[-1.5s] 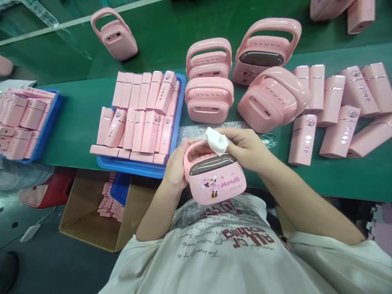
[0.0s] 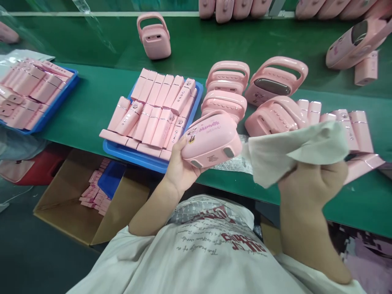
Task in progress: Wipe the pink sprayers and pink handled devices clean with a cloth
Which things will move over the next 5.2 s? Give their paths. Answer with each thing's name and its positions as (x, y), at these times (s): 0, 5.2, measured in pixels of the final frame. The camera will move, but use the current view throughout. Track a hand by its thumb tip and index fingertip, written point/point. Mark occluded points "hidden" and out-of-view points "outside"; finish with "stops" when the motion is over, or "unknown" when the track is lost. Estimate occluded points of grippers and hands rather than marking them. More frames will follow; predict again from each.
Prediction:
pink handled speaker: (211, 142) (302, 30)
pink handled speaker: (154, 38) (206, 156)
left hand: (188, 134)/(200, 134) (198, 161)/(214, 167)

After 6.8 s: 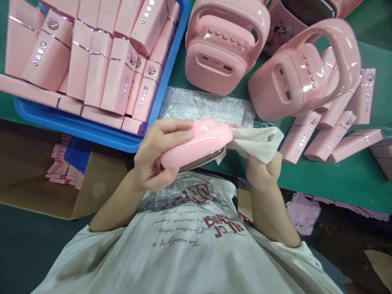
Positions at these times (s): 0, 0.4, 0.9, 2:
white cloth: (257, 142) (244, 132) (236, 132) (238, 129)
left hand: (181, 168)/(196, 137) (193, 177)/(186, 121) (194, 177)/(190, 137) (179, 148)/(197, 130)
right hand: (243, 146)/(235, 132) (227, 148)/(221, 123) (218, 183)/(202, 128) (215, 164)/(204, 128)

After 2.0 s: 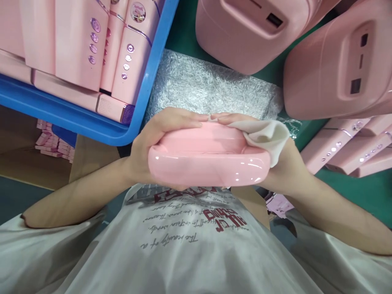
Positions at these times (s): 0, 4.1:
white cloth: (266, 137) (304, 136)
pink handled speaker: (251, 29) (186, 134)
left hand: (175, 158)/(204, 129) (183, 191)/(157, 109)
right hand: (221, 176)/(214, 127) (284, 147)/(274, 101)

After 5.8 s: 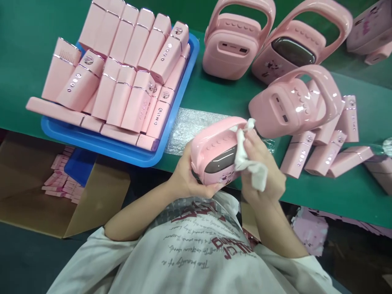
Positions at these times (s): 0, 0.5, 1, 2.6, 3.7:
white cloth: (249, 159) (271, 159) (266, 170) (274, 153) (253, 160)
pink handled speaker: (218, 153) (212, 159) (209, 163) (214, 144) (207, 144)
left hand: (219, 189)/(205, 137) (211, 196)/(212, 140) (202, 193)/(205, 134) (193, 140)/(215, 129) (180, 122)/(217, 125)
right hand: (236, 172)/(240, 148) (261, 163)/(251, 138) (239, 188)/(239, 141) (263, 154)/(252, 130) (269, 124)/(243, 141)

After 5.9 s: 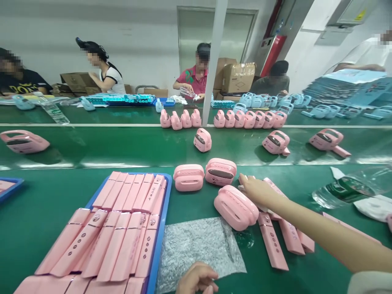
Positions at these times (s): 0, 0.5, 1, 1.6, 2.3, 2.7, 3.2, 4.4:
white cloth: hidden (224, 150) (231, 169) (282, 205) outside (247, 260) (215, 292) (225, 235)
pink handled speaker: (220, 171) (220, 171) (221, 173) (252, 219) outside outside outside (213, 271)
right hand: (243, 189)/(241, 183) (219, 154)/(221, 151) (227, 170)/(226, 167) (261, 203)/(259, 201) outside (236, 248)/(238, 246) outside/(203, 290) (226, 252)/(213, 240)

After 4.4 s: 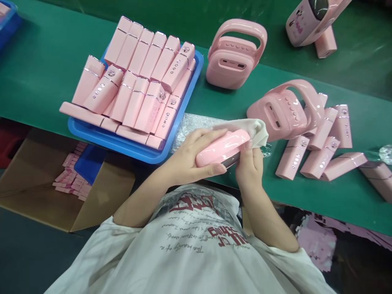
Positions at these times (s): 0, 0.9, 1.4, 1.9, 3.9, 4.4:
white cloth: (248, 131) (221, 157) (240, 152) (270, 168) (240, 175) (281, 160)
pink handled speaker: (223, 150) (215, 142) (216, 149) (224, 156) (228, 138) (218, 146)
left hand: (226, 172)/(227, 133) (205, 115)/(217, 133) (216, 132)/(216, 146) (201, 140)/(221, 133) (207, 128)/(224, 127) (216, 131)/(228, 121)
right hand: (245, 141)/(228, 134) (220, 182)/(207, 155) (230, 177)/(225, 152) (267, 181)/(271, 159) (222, 180)/(229, 167) (254, 181)/(269, 149)

